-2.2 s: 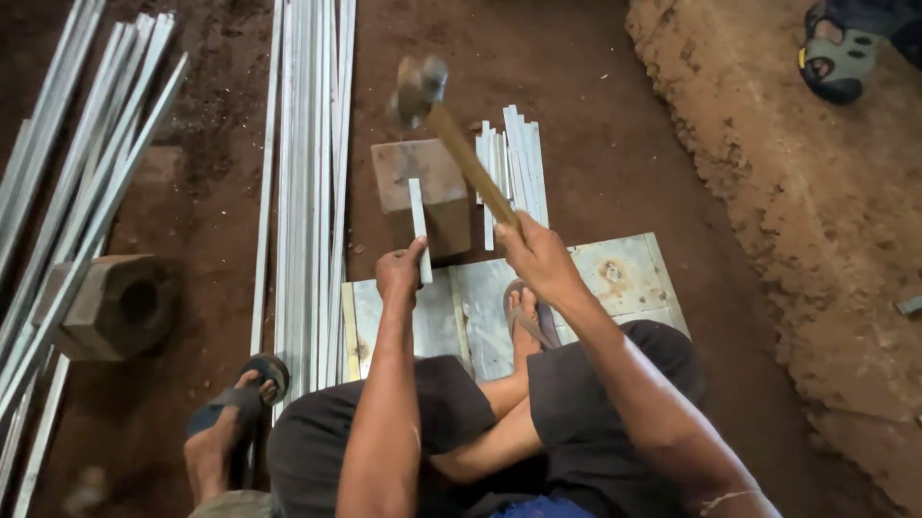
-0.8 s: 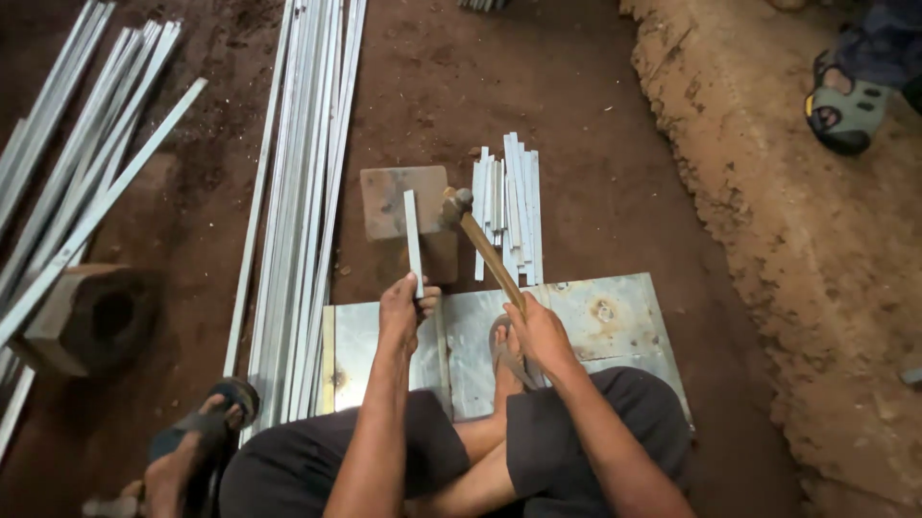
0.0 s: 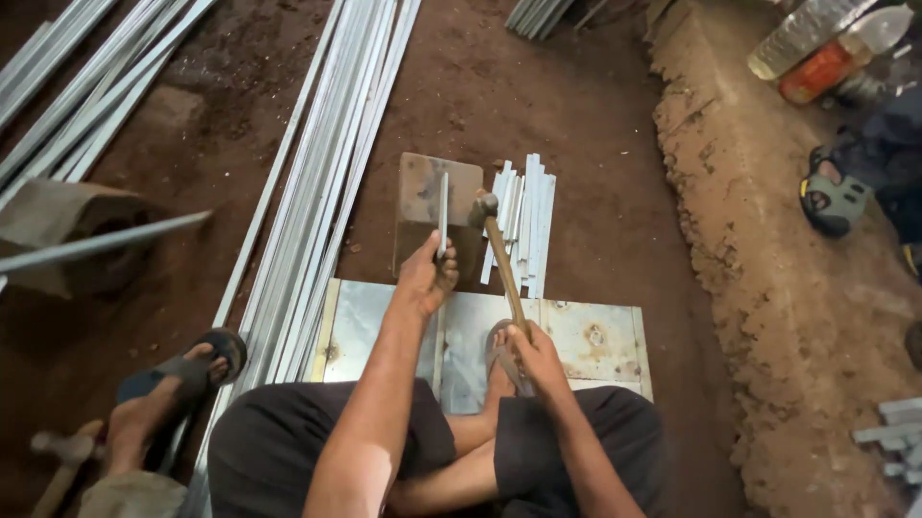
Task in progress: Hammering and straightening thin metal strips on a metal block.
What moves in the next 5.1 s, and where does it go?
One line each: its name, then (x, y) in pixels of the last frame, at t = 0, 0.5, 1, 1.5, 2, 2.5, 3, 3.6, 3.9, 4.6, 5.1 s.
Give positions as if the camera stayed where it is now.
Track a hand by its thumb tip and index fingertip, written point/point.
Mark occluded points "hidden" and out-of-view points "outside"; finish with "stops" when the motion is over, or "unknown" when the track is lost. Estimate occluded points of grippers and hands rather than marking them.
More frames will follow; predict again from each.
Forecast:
ball-peen hammer with wooden handle: (503, 263) (552, 230) (526, 218) (513, 221) (491, 241) (487, 245) (499, 262) (494, 261) (537, 204) (516, 196) (484, 251)
short flat metal strip: (444, 217) (443, 230) (437, 242) (436, 247) (433, 258) (428, 261) (426, 258) (436, 245) (428, 249) (426, 259) (423, 257)
left hand: (435, 234)/(447, 244) (442, 245)/(429, 261) (441, 259)/(432, 281) (438, 264)/(431, 284) (435, 275)/(427, 295) (428, 280)/(421, 296) (420, 279)/(429, 293) (429, 258)/(436, 273) (423, 276)/(425, 304) (422, 273)/(436, 298) (419, 278)/(420, 304)
right hand: (513, 329)/(509, 336) (554, 307)/(532, 306) (545, 298)/(526, 308) (534, 293)/(521, 306) (519, 282)/(514, 302) (506, 290)/(507, 318) (513, 315)/(511, 328) (508, 318)/(503, 334) (545, 288)/(529, 305) (532, 275)/(523, 296) (515, 296)/(515, 317)

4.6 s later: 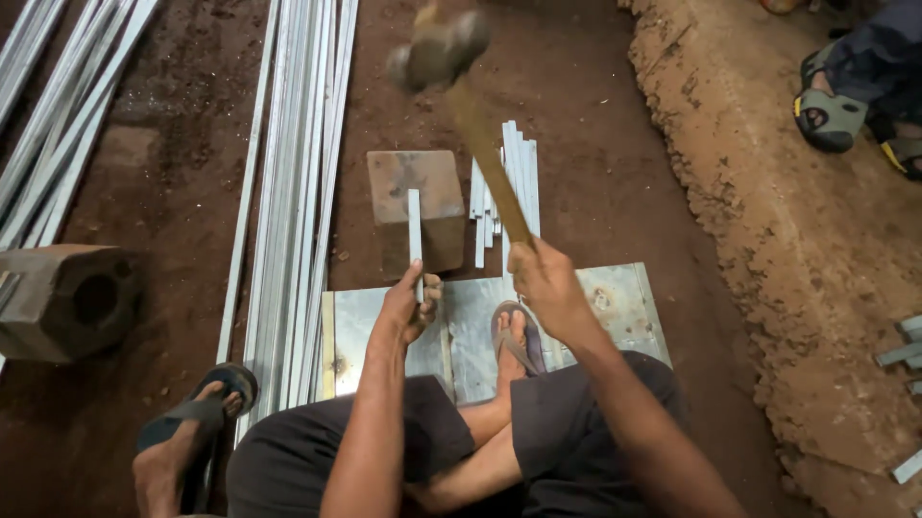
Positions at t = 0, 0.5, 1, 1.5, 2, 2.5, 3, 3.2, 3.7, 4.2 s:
ball-peen hammer with wooden handle: (490, 165) (472, 226) (488, 251) (489, 239) (496, 211) (496, 175) (466, 222) (479, 267) (527, 232) (487, 276)
short flat metal strip: (415, 243) (413, 242) (407, 186) (413, 221) (415, 223) (414, 231) (418, 237) (416, 248) (411, 253) (402, 247)
left hand: (414, 258)/(433, 281) (413, 263)/(418, 290) (415, 196)/(409, 193) (406, 255)/(421, 263) (412, 250)/(423, 276) (410, 259)/(420, 287) (422, 263)/(428, 286) (414, 273)/(422, 295) (412, 276)/(423, 298) (400, 274)/(409, 303)
right hand: (520, 247)/(515, 268) (511, 267)/(515, 287) (512, 303)/(511, 312) (510, 298)/(507, 312) (526, 280)/(520, 298) (526, 246)/(525, 267) (500, 269)/(504, 276) (505, 333)/(503, 342) (549, 315)/(532, 327) (513, 336)/(508, 352)

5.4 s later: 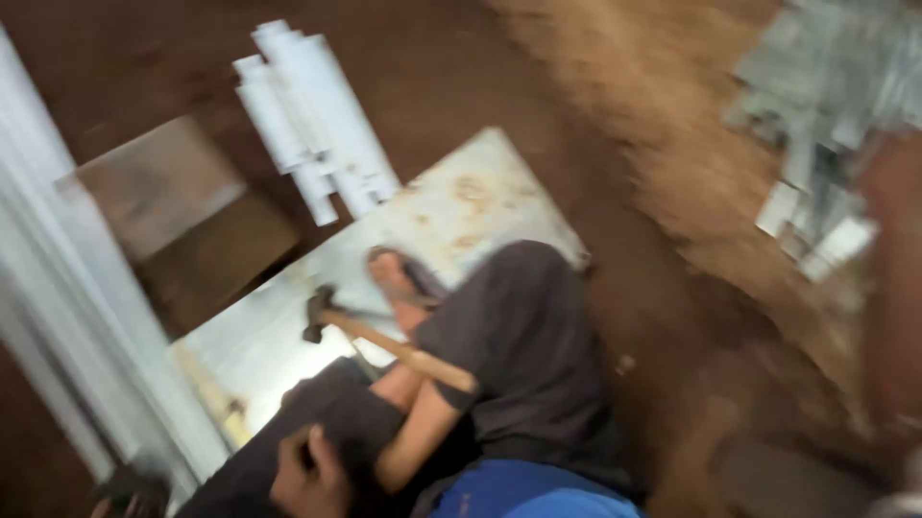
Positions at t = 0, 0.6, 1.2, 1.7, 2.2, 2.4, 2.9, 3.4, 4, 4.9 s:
ball-peen hammer with wooden handle: (386, 342) (386, 342) (386, 342) (386, 342) (386, 342) (386, 342) (386, 342) (368, 349) (355, 354) (251, 258)
longer flat metal strip: hidden hidden (318, 121) (296, 96) (276, 119) (252, 146) (224, 305) (162, 324) (161, 321) (180, 246)
left hand: (315, 428)/(312, 430) (311, 413)/(309, 420) (313, 411)/(311, 419) (341, 424)/(336, 429) (317, 420)/(316, 426) (308, 412)/(305, 424) (285, 386)/(298, 370) (187, 391)/(228, 365) (188, 376)/(226, 351) (240, 304)/(262, 327)
right hand: (762, 205)/(737, 213) (371, 171)/(375, 161) (355, 224)/(373, 196) (332, 195)/(356, 169) (309, 188)/(308, 183) (314, 254)/(307, 234) (310, 395)/(301, 374) (383, 364)/(381, 329) (377, 376)/(381, 380) (305, 302)/(312, 285)

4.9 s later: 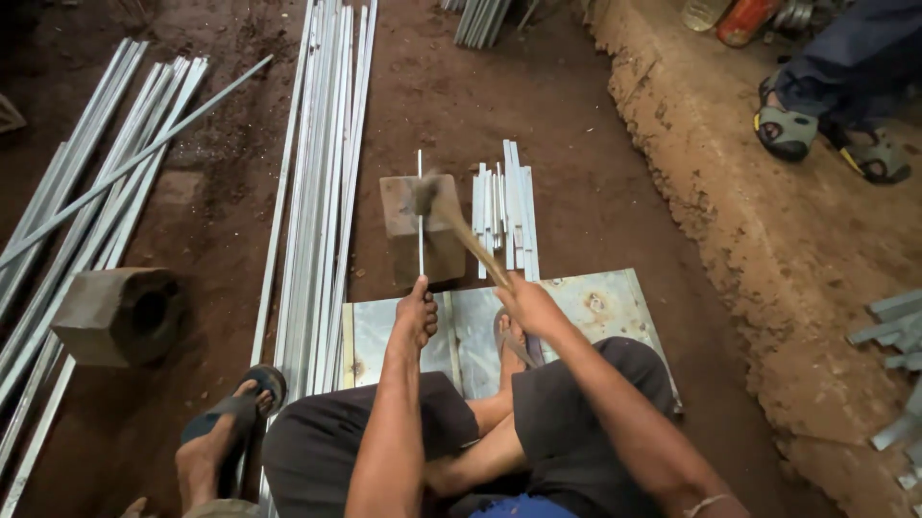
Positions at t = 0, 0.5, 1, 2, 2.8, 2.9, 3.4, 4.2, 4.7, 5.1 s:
ball-peen hammer with wooden handle: (474, 245) (479, 232) (481, 226) (485, 246) (495, 173) (511, 156) (500, 167) (486, 255) (549, 132) (519, 196)
longer flat metal strip: (421, 226) (424, 245) (423, 257) (424, 238) (422, 242) (424, 254) (430, 276) (425, 299) (431, 292) (428, 301)
left hand: (426, 280)/(429, 302) (424, 297)/(428, 321) (424, 316)/(427, 340) (421, 278)/(433, 291) (431, 297)/(425, 315) (432, 306)/(426, 325) (436, 332)/(428, 346) (420, 354)/(436, 381) (436, 347)/(429, 364) (430, 353)/(423, 372)
right hand: (499, 281)/(504, 276) (500, 280)/(508, 277) (493, 281)/(502, 281) (499, 302)/(502, 304) (512, 240)/(502, 260) (525, 232)/(509, 250) (519, 241)/(504, 262) (508, 296)/(510, 301) (544, 231)/(523, 246) (528, 254)/(523, 280)

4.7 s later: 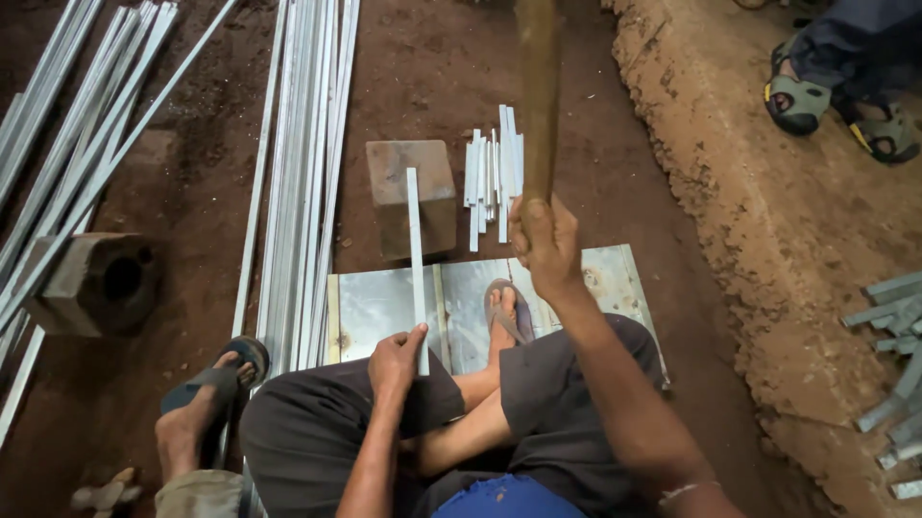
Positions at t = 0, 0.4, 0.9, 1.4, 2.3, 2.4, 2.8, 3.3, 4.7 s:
ball-peen hammer with wooden handle: (539, 101) (508, 170) (455, 198) (461, 186) (481, 149) (461, 185) (485, 141) (454, 174) (475, 226)
longer flat metal strip: (418, 269) (414, 279) (412, 288) (404, 285) (399, 271) (399, 270) (403, 277) (404, 272) (387, 130)
left hand: (423, 325)/(415, 342) (416, 331)/(409, 350) (412, 338)/(404, 353) (406, 340)/(404, 360) (392, 352)/(384, 356) (393, 352)/(386, 355) (399, 337)/(419, 350) (396, 336)/(414, 352) (390, 128)/(392, 123)
right hand: (532, 205)/(510, 221) (517, 231)/(511, 258) (483, 244)/(489, 256) (491, 234)/(496, 259) (505, 215)/(505, 233) (494, 230)/(499, 242) (509, 215)/(508, 239) (490, 242)/(494, 251) (491, 272)/(493, 279)

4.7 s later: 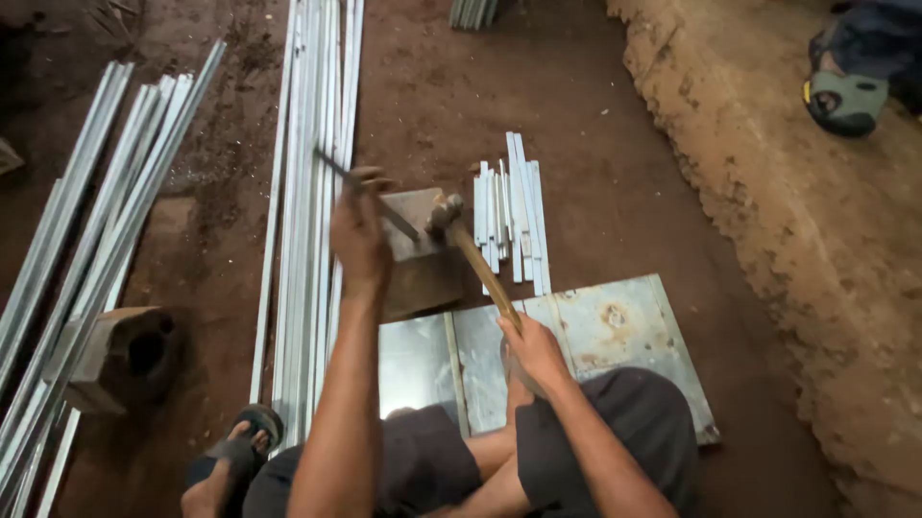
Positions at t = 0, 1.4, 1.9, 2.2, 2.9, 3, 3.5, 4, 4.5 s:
ball-peen hammer with wooden handle: (483, 270) (485, 279) (481, 276) (484, 277) (478, 221) (466, 268) (468, 263) stops
longer flat metal strip: (369, 196) (421, 285) (413, 286) (414, 262) (421, 235) (418, 238) (422, 248) (420, 267) (420, 277)
left hand: (370, 194)/(375, 186) (408, 328)/(449, 321) (405, 326)/(431, 333) (414, 311)/(430, 313) (434, 285)/(432, 300) (432, 287)/(432, 305) (431, 300)/(430, 315) (427, 318)/(427, 334) (429, 333)/(430, 351)
right hand: (502, 320)/(506, 325) (501, 333)/(507, 327) (498, 333)/(507, 332) (499, 334)/(505, 332) (513, 295)/(503, 300) (503, 301)/(505, 308) (513, 301)/(517, 307) (504, 292)/(509, 298) (498, 294)/(503, 306)

